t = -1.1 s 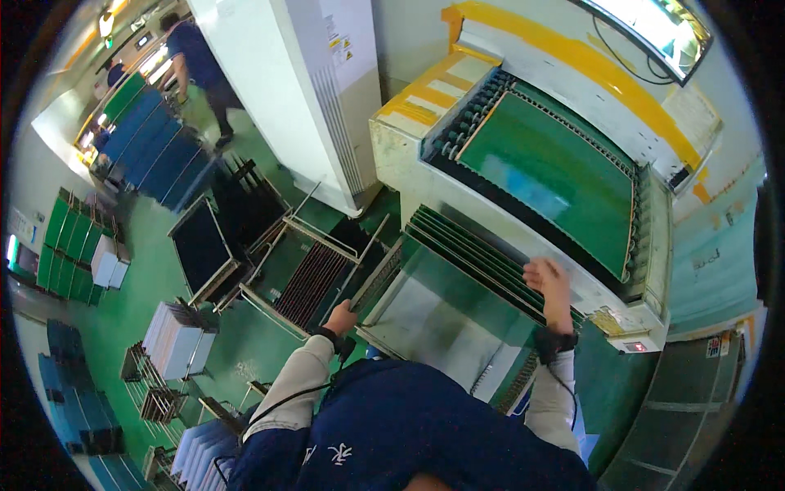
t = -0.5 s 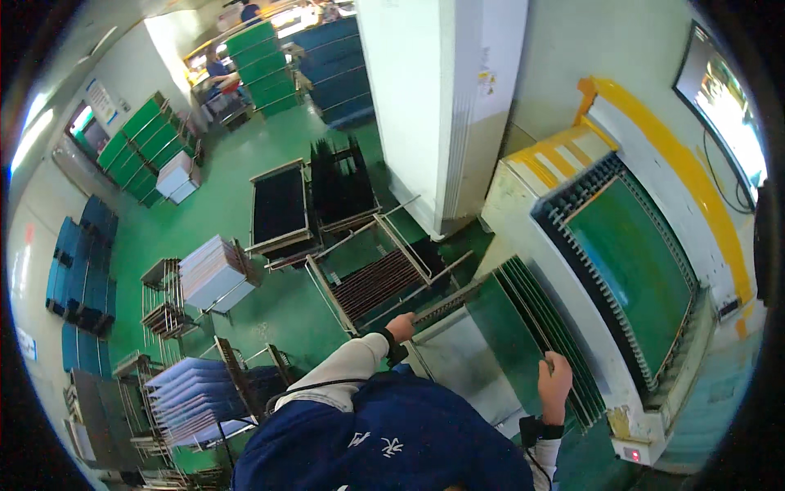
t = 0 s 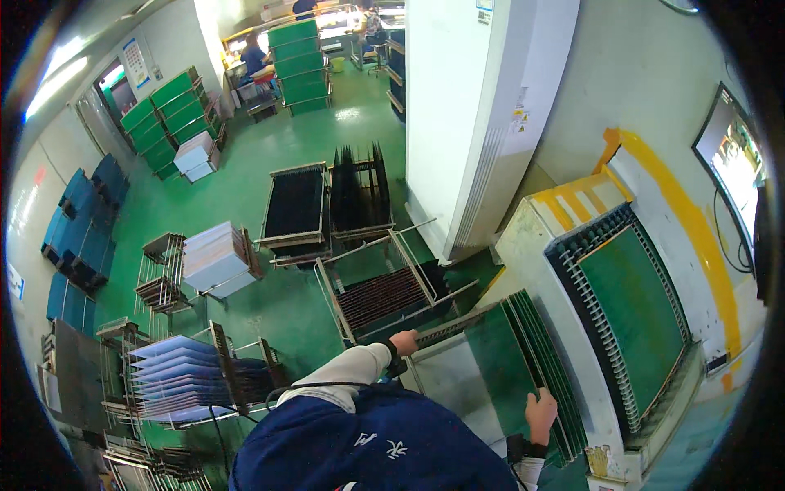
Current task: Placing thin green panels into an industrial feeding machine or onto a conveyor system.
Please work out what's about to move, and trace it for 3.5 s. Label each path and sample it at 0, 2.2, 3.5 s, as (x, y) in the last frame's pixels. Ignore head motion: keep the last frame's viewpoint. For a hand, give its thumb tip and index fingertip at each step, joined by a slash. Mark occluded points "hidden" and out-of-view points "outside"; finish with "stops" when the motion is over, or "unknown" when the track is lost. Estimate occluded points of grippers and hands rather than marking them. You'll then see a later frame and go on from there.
thin green panel: (508, 372) (519, 371) (527, 386)
right hand: (532, 396)/(540, 392) (514, 402)/(533, 384) (514, 423)/(534, 406)

